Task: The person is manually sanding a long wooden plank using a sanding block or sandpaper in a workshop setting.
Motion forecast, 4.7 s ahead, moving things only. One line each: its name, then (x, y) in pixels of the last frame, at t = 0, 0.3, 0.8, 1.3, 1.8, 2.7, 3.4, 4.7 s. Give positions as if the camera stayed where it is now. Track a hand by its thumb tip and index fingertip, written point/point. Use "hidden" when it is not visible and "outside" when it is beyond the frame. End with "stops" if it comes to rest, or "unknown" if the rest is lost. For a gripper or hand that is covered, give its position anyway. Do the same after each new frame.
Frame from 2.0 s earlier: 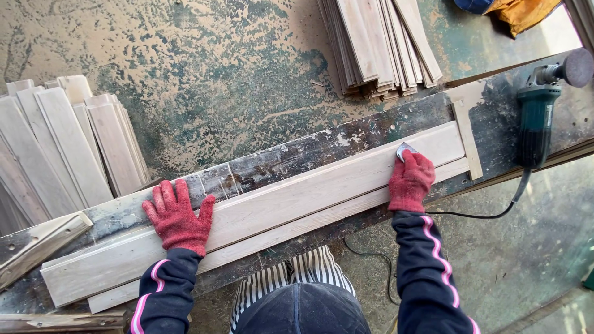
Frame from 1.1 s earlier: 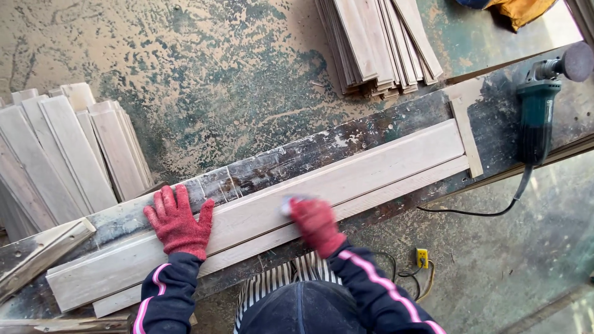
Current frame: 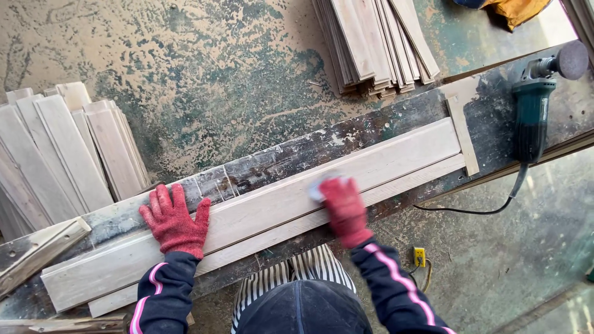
small gray-blue sandpaper piece: (326, 188) (295, 202) (284, 199) (341, 187) (64, 292) (44, 309) (27, 316) (33, 259)
left hand: (212, 202)/(177, 185) (213, 202)/(178, 185) (211, 203)/(173, 187) (133, 266)/(81, 274) (81, 303)/(57, 302) (53, 319)/(24, 324) outside outside
right hand: (320, 195)/(316, 183) (297, 207)/(294, 197) (282, 204)/(283, 200) (335, 197)/(332, 191) (79, 330)/(63, 292) outside/(51, 311) (37, 320)/(24, 318) (42, 260)/(47, 260)

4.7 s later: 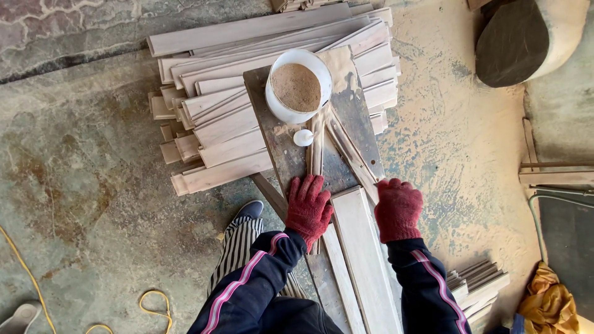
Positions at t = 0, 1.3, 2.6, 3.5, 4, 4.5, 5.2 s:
small gray-blue sandpaper piece: (387, 186) (372, 255) (377, 285) (341, 233) (351, 262) (359, 310) (360, 287)
left hand: (333, 204)/(332, 191) (341, 207)/(339, 192) (327, 203)/(333, 191) (317, 194)/(315, 189) (320, 194)/(315, 188) (318, 194)/(313, 189) (316, 190)/(313, 190)
right hand: (388, 197)/(384, 195) (342, 269)/(362, 248) (353, 286)/(379, 282) (311, 228)/(337, 224) (320, 253)/(343, 250) (334, 297)/(357, 299) (334, 272)/(352, 270)

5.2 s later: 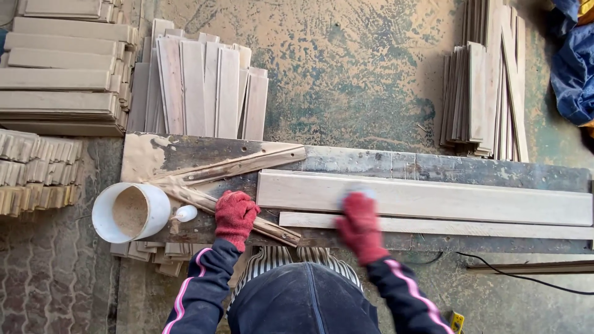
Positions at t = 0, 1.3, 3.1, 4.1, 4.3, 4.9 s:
small gray-blue sandpaper piece: (360, 198) (343, 177) (411, 203) (284, 195) (349, 199) (343, 193)
left hand: (258, 205)/(256, 209) (258, 205)/(256, 207) (252, 208)/(247, 204) (248, 219)/(243, 205) stops
right hand: (338, 217)/(343, 199) (320, 199)/(331, 178) (399, 218)/(410, 198) (285, 205)/(285, 197) (345, 210)/(349, 203) (336, 200)/(343, 195)

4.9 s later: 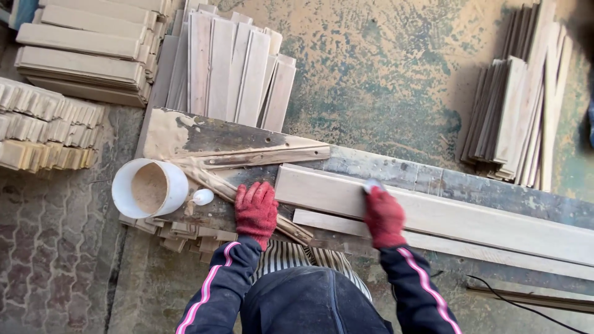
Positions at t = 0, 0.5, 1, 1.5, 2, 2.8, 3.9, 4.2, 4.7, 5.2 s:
small gray-blue sandpaper piece: (373, 188) (347, 180) (319, 180) (324, 181) (366, 188) (319, 186) (388, 195) (277, 171) (319, 205) (288, 185)
left hand: (276, 200)/(273, 186) (275, 199)/(272, 185) (274, 199)/(271, 184) (275, 200)/(272, 185) (276, 199)/(273, 185) (275, 201)/(273, 186) (272, 200)/(270, 185) (270, 202)/(268, 186) (272, 200)/(269, 183) (267, 194)/(262, 194)
right hand: (365, 195)/(373, 191) (346, 187)/(351, 184) (323, 187)/(326, 181) (323, 190)/(327, 183) (355, 192)/(361, 190) (319, 205)/(324, 189) (368, 217)/(382, 195) (267, 204)/(276, 172) (314, 218)/(316, 199) (286, 195)/(275, 185)

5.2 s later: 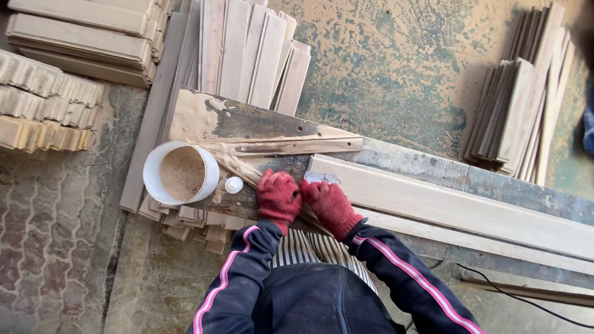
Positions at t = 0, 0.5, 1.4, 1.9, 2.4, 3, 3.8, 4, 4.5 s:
small gray-blue sandpaper piece: (321, 181) (329, 158) (453, 203) (348, 169) (348, 190) (346, 191) (317, 169) (350, 183) (334, 178)
right hand: (318, 190)/(308, 180) (319, 172)/(309, 163) (425, 210)/(444, 197) (330, 192)/(341, 168) (330, 219)/(342, 190) (323, 218)/(333, 190) (293, 204)/(293, 180) (325, 215)/(324, 190) (310, 209)/(309, 184)

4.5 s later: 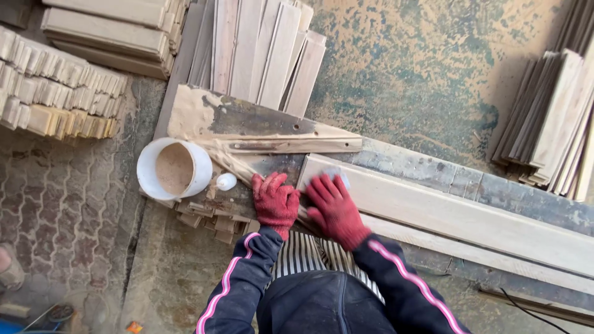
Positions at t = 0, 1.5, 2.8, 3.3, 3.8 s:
small gray-blue sandpaper piece: (333, 181) (419, 202) (346, 177) (320, 163) (440, 230)
left hand: (299, 187)/(292, 190) (297, 191)/(302, 180) (301, 194)/(295, 181) (289, 188)/(285, 174) (301, 193)/(301, 185)
right hand: (305, 213)/(307, 187) (386, 215)/(398, 194) (314, 202)/(328, 176) (283, 192)/(294, 168) (401, 233)/(419, 219)

